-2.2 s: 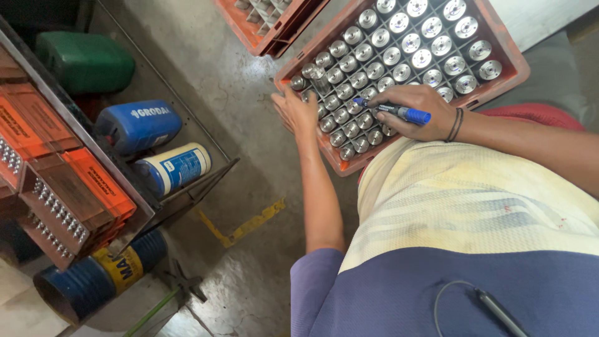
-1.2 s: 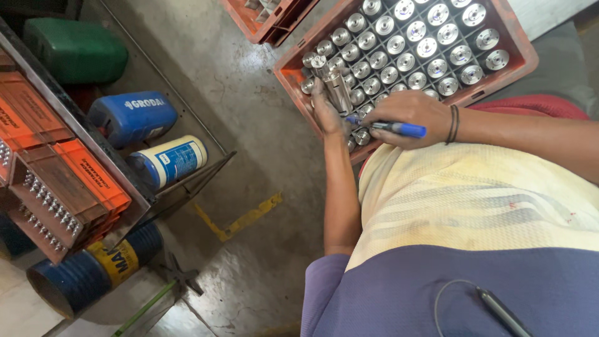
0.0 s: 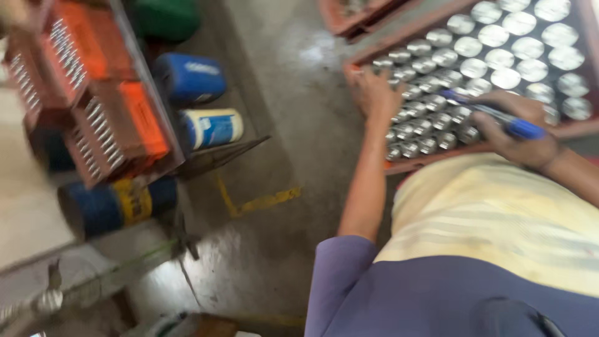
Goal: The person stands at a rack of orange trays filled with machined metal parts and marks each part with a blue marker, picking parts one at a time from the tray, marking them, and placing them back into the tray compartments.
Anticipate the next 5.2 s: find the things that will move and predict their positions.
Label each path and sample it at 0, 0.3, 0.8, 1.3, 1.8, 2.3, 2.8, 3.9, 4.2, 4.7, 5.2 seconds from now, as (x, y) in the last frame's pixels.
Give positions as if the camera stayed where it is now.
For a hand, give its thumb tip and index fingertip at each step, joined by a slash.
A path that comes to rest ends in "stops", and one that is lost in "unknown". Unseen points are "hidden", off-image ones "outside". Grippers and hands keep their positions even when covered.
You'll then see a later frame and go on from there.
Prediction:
blue marker: (494, 114) (516, 111) outside outside outside outside outside outside outside outside outside
machined steel cylinder: hidden hidden hidden (501, 77) (478, 90) (520, 85) (486, 88) hidden hidden hidden hidden
machined steel cylinder: hidden hidden hidden (545, 61) (545, 61) hidden hidden (540, 73) (538, 80) (516, 76) (522, 73)
left hand: (402, 87)/(385, 72) (412, 104)/(403, 93) (500, 113)/(491, 95) (505, 95)/(485, 86) (472, 96)/(470, 78) (505, 63)/(522, 58) (509, 82)/(479, 77) (509, 51)/(546, 46) (532, 60)/(538, 59) (535, 79)/(509, 67) (532, 73)/(523, 65)
right hand: (475, 116)/(472, 104) (500, 109)/(505, 92) (569, 62)/(578, 54) outside outside outside outside outside outside outside outside

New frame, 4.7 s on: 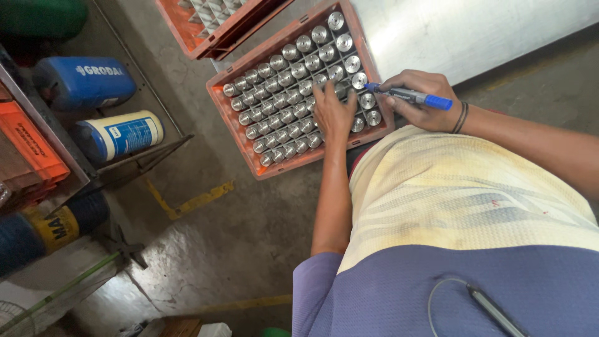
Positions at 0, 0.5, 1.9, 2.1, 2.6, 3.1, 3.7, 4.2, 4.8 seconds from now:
blue marker: (410, 95) (413, 88) (400, 111) (399, 107) (412, 93) (416, 81) (397, 115) (401, 101) (408, 91)
machined steel cylinder: (359, 81) (359, 81) (349, 84) (349, 90) (354, 86) (361, 79) stops
machined steel cylinder: (352, 64) (352, 64) (352, 64) (352, 64) (352, 64) (347, 65) (350, 84) (346, 79) (329, 80)
left hand: (353, 93)/(336, 83) (347, 90)/(339, 85) (326, 71)/(347, 65) (340, 72)/(346, 67) (366, 91)/(350, 76) (356, 70)/(339, 58) (322, 67)/(352, 59) (353, 65)/(347, 64) (334, 87)/(319, 77)
right hand: (390, 99)/(388, 90) (391, 93)/(387, 83) (382, 116)/(377, 107) (382, 116)/(378, 104) (391, 98)/(386, 87) (395, 85)/(392, 72) (383, 122)/(375, 113) (384, 107)/(380, 97) (389, 97)/(385, 86)

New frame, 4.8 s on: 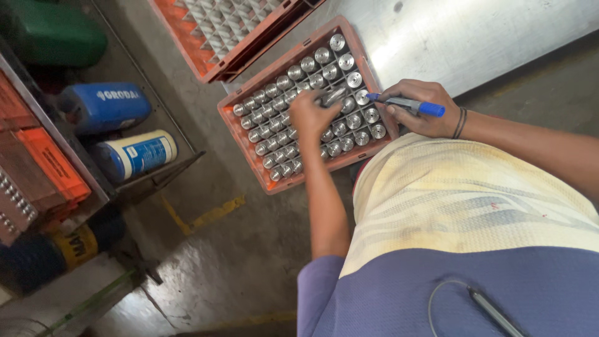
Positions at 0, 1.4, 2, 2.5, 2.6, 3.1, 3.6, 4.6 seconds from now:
blue marker: (406, 103) (401, 107) (385, 115) (390, 111) (388, 115) (393, 101) (402, 96) (387, 114)
machined steel cylinder: (333, 95) (353, 78) stops
machined steel cylinder: hidden (329, 96) (336, 97) (343, 103) (341, 102) (327, 94) hidden hidden
machined steel cylinder: (316, 81) (316, 81) (316, 81) (316, 81) (316, 81) (316, 81) (319, 78) (340, 104)
left hand: (338, 102)/(324, 93) (342, 102)/(321, 95) (319, 76)/(336, 71) (340, 81)/(341, 77) (333, 81)/(341, 76) (336, 89)/(317, 80) (330, 83)/(311, 76) (338, 85)/(344, 80)
right hand: (389, 109)/(385, 99) (385, 114)/(378, 104) (372, 120)/(364, 111) (373, 118)/(367, 109) (373, 124)/(365, 113) (376, 107)/(371, 92) (381, 102)/(378, 92) (368, 123)/(362, 115)

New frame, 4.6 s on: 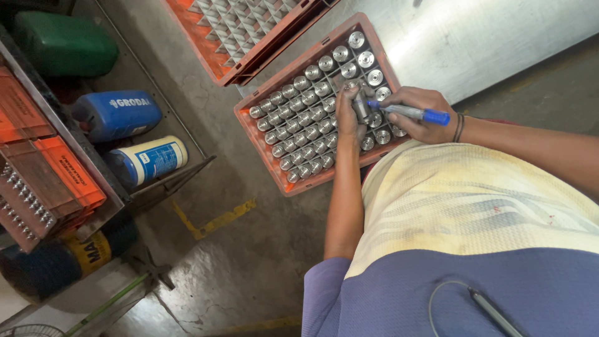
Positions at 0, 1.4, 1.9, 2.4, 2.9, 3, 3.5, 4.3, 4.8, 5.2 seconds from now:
blue marker: (409, 111) (402, 124) (403, 113) (410, 105) (415, 98) (418, 97) (402, 121) (416, 106) (426, 100) (405, 119)
machined steel cylinder: (358, 103) (334, 79) hidden hidden hidden hidden hidden hidden hidden hidden
machined steel cylinder: (349, 70) (364, 88) (353, 88) (349, 67) hidden hidden hidden hidden hidden hidden
machined steel cylinder: (366, 59) (366, 59) (366, 59) (366, 59) (360, 61) (355, 64) (363, 83) (358, 64) (364, 62) (364, 62)
machined steel cylinder: (356, 40) (356, 40) (356, 40) (356, 40) (356, 40) (356, 40) (356, 40) (356, 40) (337, 56) (360, 85)
left hand: (356, 85)/(362, 79) (349, 72)/(365, 61) (351, 72)/(356, 67) (365, 61)/(352, 58) (370, 66)/(354, 59) (364, 71)/(347, 59) (346, 67)/(361, 59) (360, 66)/(349, 55) (317, 47)/(307, 38) (343, 65)/(367, 64)
right hand: (390, 122)/(383, 114) (388, 122)/(384, 113) (386, 119)/(381, 108) (395, 108)/(388, 97) (398, 101)/(391, 90) (400, 101)/(393, 89) (389, 119)/(384, 110) (398, 109)/(392, 97) (404, 104)/(400, 92) (389, 120)/(384, 109)

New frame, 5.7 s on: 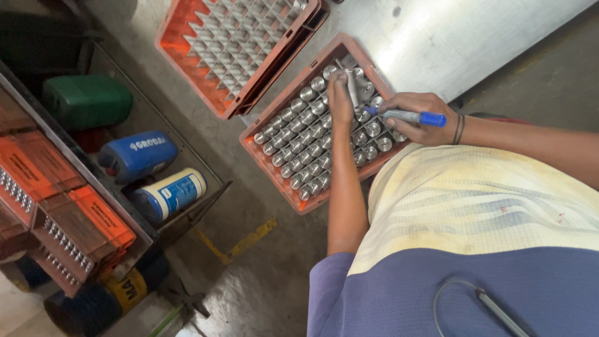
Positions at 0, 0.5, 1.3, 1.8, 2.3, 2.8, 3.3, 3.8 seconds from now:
machined steel cylinder: (351, 89) (341, 62) stops
machined steel cylinder: (329, 72) (330, 73) (358, 102) (329, 82) (324, 83) stops
machined steel cylinder: (317, 83) (317, 83) (317, 83) (311, 89) (304, 94) (353, 106) (320, 94) (310, 96)
left hand: (344, 71)/(352, 64) (341, 78)/(320, 72) (346, 81)/(352, 75) (344, 84)/(317, 69) (312, 88)/(300, 82) (332, 88)/(359, 81) (328, 85)/(322, 86) (333, 118)/(330, 116)
right hand: (390, 120)/(383, 110) (393, 113)/(385, 104) (387, 128)/(382, 119) (389, 117)/(382, 107) (394, 113)/(387, 103) (385, 132)/(377, 122) (381, 126)/(374, 115) (394, 111)/(388, 102)

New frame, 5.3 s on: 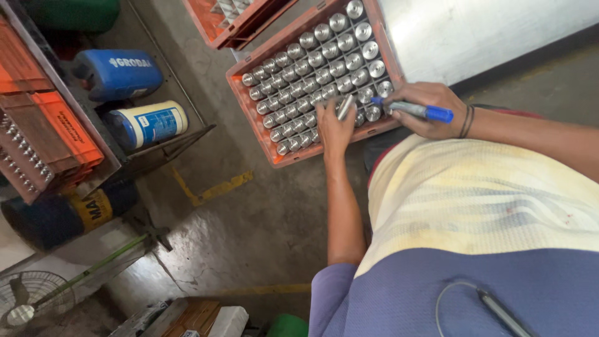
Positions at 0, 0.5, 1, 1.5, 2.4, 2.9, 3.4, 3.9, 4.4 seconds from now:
blue marker: (413, 109) (419, 104) (413, 129) (417, 132) (422, 121) (431, 124) (446, 115) (444, 107) (428, 109)
machined steel cylinder: hidden (346, 100) (369, 96) (360, 94) hidden hidden hidden hidden hidden
machined steel cylinder: (394, 107) (394, 107) (394, 107) (394, 107) hidden hidden (405, 113) (402, 112) (391, 99)
left hand: (352, 106)/(342, 98) (351, 105)/(338, 97) (354, 81)/(370, 79) (367, 92)/(358, 85) (354, 76)/(376, 71) (369, 82)/(383, 78) (400, 107)/(386, 98) (401, 112)/(377, 112) (358, 74)/(383, 70)
right hand: (396, 116)/(388, 105) (400, 111)/(394, 101) (397, 130)/(390, 121) (400, 133)/(398, 121) (404, 127)/(399, 116) (411, 131)/(407, 121) (423, 115)/(421, 103) (423, 108)/(420, 97) (410, 118)/(407, 109)

